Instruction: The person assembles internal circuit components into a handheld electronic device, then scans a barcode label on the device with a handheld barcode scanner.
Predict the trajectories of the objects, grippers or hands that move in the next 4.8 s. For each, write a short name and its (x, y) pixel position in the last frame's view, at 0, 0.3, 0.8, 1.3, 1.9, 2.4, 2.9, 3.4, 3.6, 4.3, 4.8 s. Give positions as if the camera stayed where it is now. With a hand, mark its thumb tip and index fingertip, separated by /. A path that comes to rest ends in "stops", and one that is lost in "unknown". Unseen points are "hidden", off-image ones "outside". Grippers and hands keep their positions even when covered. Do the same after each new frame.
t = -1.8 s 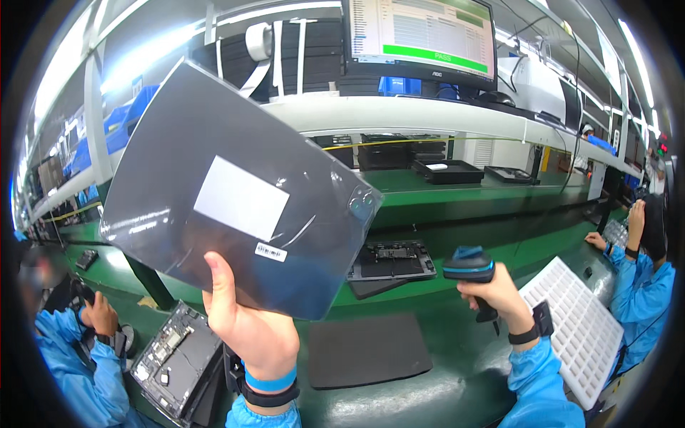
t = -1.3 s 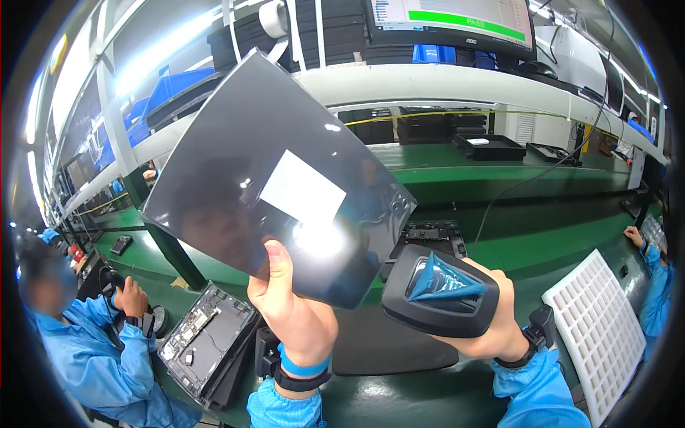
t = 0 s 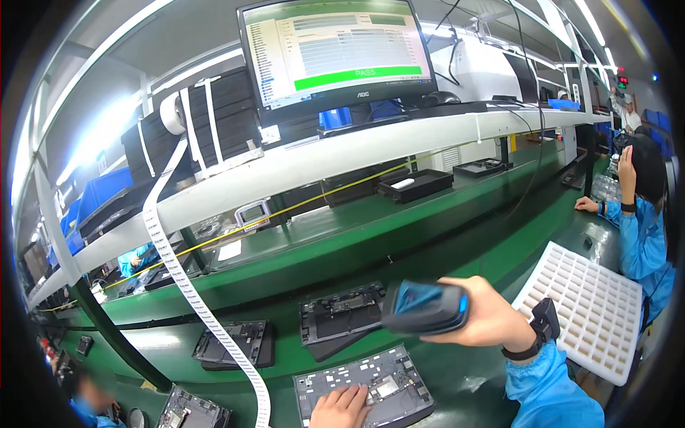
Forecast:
gray tablet housing: (364, 394) (363, 393) (365, 391) (366, 395) (366, 395) (366, 395) (366, 395) (378, 390) (379, 389) (386, 386) (389, 385)
black and blue barcode scanner: (426, 307) (405, 353) (392, 370) (446, 343) (493, 320) stops
circuit board: (377, 389) (379, 388) (373, 394) (385, 387) (356, 371) (352, 373) (354, 362) (369, 359) (371, 356) (380, 350) (384, 346)
left hand: (372, 411)/(367, 389) (367, 409)/(366, 386) (365, 416)/(360, 382) (364, 402)/(360, 394) (334, 372)/(331, 372) (351, 400)/(349, 383) (324, 370)/(329, 362) (344, 379)/(346, 363) (345, 378)/(346, 362) (353, 374)/(354, 359) (359, 374)/(360, 361)
right hand: (431, 334)/(429, 300) (422, 370)/(418, 348) (412, 385)/(402, 367) (446, 362)/(443, 336) (379, 354)/(378, 354) (379, 359)/(377, 361) (388, 358)/(385, 356) (400, 358)/(398, 351) (413, 367)/(411, 361) (417, 364)/(403, 355) (422, 364)/(408, 358)

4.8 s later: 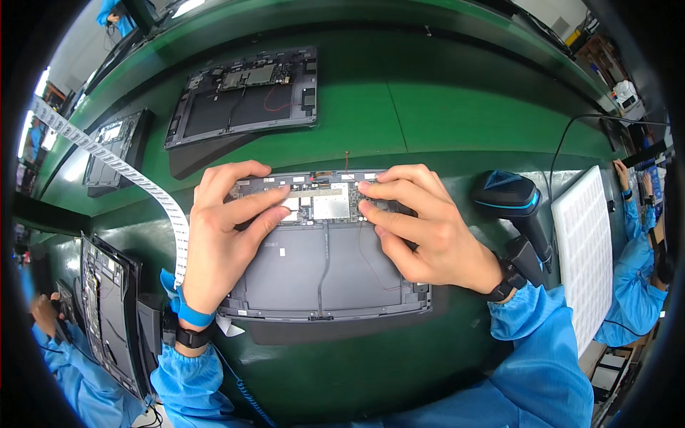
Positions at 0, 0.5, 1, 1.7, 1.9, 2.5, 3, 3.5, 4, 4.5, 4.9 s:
gray tablet housing: (324, 246) (328, 253) (324, 242) (317, 201) (333, 138) (310, 67) (297, 69) (281, 71) (277, 73) (226, 90) (226, 90)
gray tablet housing: (245, 96) (245, 96) (250, 92) (232, 66) (236, 41) (366, 318) (366, 311) stops
circuit board: (324, 203) (245, 50) (245, 50) (245, 50) (245, 50) (245, 50) (245, 50) (245, 50) (245, 50) (245, 50) hidden
black foam mat: (342, 330) (342, 330) (336, 316) (334, 265) (325, 187) (305, 106) (296, 109) (282, 111) (278, 114) (188, 171) (188, 171)
black foam mat: (203, 155) (203, 155) (219, 154) (212, 123) (190, 157) (326, 398) (309, 389) stops
white barcode label strip: (116, 166) (116, 166) (116, 166) (116, 166) (116, 166) (116, 166) (118, 75) (153, 101) (142, 111) (156, 64) outside
left hand: (276, 217)/(282, 190) (171, 123)/(152, 118) (180, 127)/(179, 140) (159, 93)/(158, 95) (125, 116)/(132, 111) (262, 346)/(253, 322) (201, 231)/(181, 241) (185, 237)/(170, 240) (194, 250)/(190, 246) (196, 259)/(198, 235) (248, 263)/(254, 249)
right hand: (391, 229)/(370, 212) (407, 287)/(412, 240) (405, 330)/(403, 299) (407, 276)/(411, 232) (391, 199)/(396, 158) (367, 112)/(375, 78) (367, 112)/(373, 80) (361, 113)/(365, 81) (363, 119)/(362, 86) (299, 241)/(289, 204) (270, 285)/(266, 261)

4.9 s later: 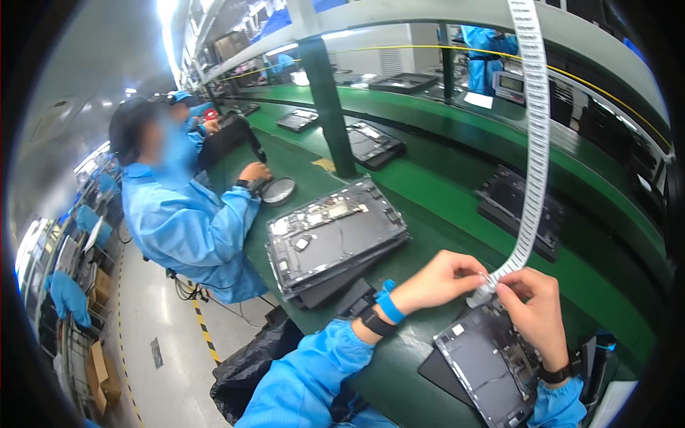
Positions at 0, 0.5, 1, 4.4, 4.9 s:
gray tablet housing: (490, 364) (490, 364) (490, 364) (559, 213) (540, 171)
white barcode label strip: (537, 139) (528, 151) (534, 155) (506, 88) (506, 88)
small barcode sticker: hidden (482, 278) (488, 283) hidden (556, 241)
left hand: (479, 282)/(483, 279) (476, 281)/(478, 281) (475, 280)/(467, 286) (571, 235)/(572, 215) (540, 191)/(546, 189)
right hand: (499, 290)/(502, 281) (491, 287)/(493, 284) (494, 288)/(495, 289) (645, 248)/(636, 233) (566, 248)/(553, 251)

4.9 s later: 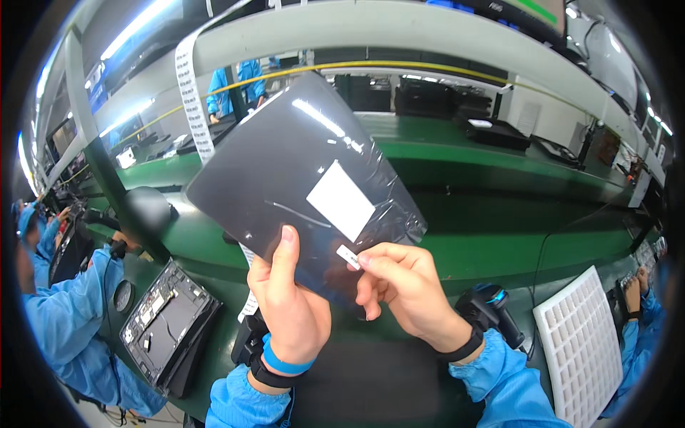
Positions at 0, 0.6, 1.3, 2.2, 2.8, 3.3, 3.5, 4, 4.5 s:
gray tablet housing: (308, 193) (303, 178) (288, 187) (377, 225) (369, 353) (370, 350) (371, 349) (365, 352) (360, 358)
black and blue barcode scanner: (497, 310) (497, 310) (465, 304) (435, 364) (515, 304) (503, 305) (496, 300) (486, 294) (499, 311)
circuit board: hidden hidden hidden hidden (379, 347) (388, 356) (386, 355) (381, 350) (383, 362)
small barcode sticker: (349, 257) (307, 246) (290, 249) (384, 295) hidden hidden hidden hidden hidden
left hand: (283, 229)/(294, 221) (256, 229)/(242, 201) (236, 230)/(227, 200) (349, 252)/(360, 241) (363, 388)/(387, 367) (368, 383)/(373, 362) (356, 370)/(362, 348) (358, 366)/(366, 347) (362, 379)/(369, 364)
right hand: (364, 259)/(351, 267) (359, 282)/(387, 291) (458, 318)/(466, 297) (420, 377)/(443, 331) (488, 314)/(503, 298) (476, 315)/(492, 296) (470, 315)/(485, 297) (464, 311)/(478, 294) (476, 325)/(487, 308)

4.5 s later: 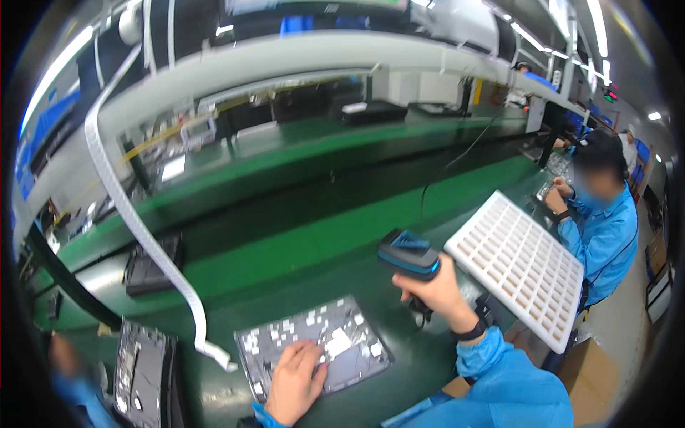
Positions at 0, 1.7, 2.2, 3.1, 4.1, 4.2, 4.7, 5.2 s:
circuit board: (334, 343) (295, 326) (296, 329) (302, 326) (305, 323) stops
left hand: (324, 365)/(321, 349) (251, 328)/(248, 327) (333, 390)/(331, 370) (284, 340)/(282, 325) (283, 340)/(282, 323) (283, 340)/(281, 322) (300, 350)/(284, 323) (288, 344)/(280, 325)
right hand: (394, 279)/(399, 262) (317, 313)/(314, 310) (318, 315)/(316, 310) (322, 317)/(321, 312) (343, 323)/(331, 312) (344, 324)/(329, 313) (345, 326)/(328, 319) (346, 327)/(329, 319)

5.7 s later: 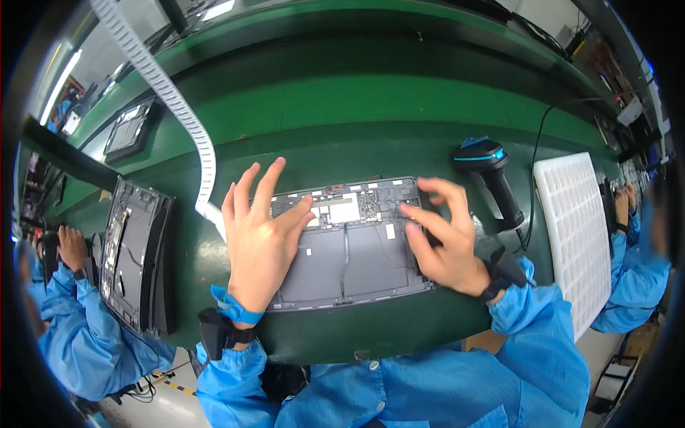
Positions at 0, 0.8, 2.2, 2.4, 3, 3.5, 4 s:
gray tablet housing: (342, 244) (303, 63) (283, 70) stops
gray tablet housing: (134, 255) (146, 242) (368, 225) (360, 229) (341, 246) stops
black foam mat: (376, 197) (286, 96) (234, 103) stops
white barcode label strip: (171, 96) (171, 96) (177, 75) (173, 83) (193, 73) (219, 51) (203, 44)
small barcode sticker: hidden hidden hidden hidden hidden (257, 196) (262, 181)
left hand: (304, 216)/(306, 199) (115, 294)/(119, 312) (216, 201)/(203, 191) (232, 202)/(211, 196) (244, 195)/(234, 180) (266, 204)/(257, 200) (247, 198)/(239, 218)
right hand: (411, 234)/(406, 209) (327, 100)/(329, 84) (437, 199)/(435, 214) (431, 198)/(456, 208) (261, 188)/(267, 181) (265, 196)/(267, 192) (268, 177)/(277, 179)

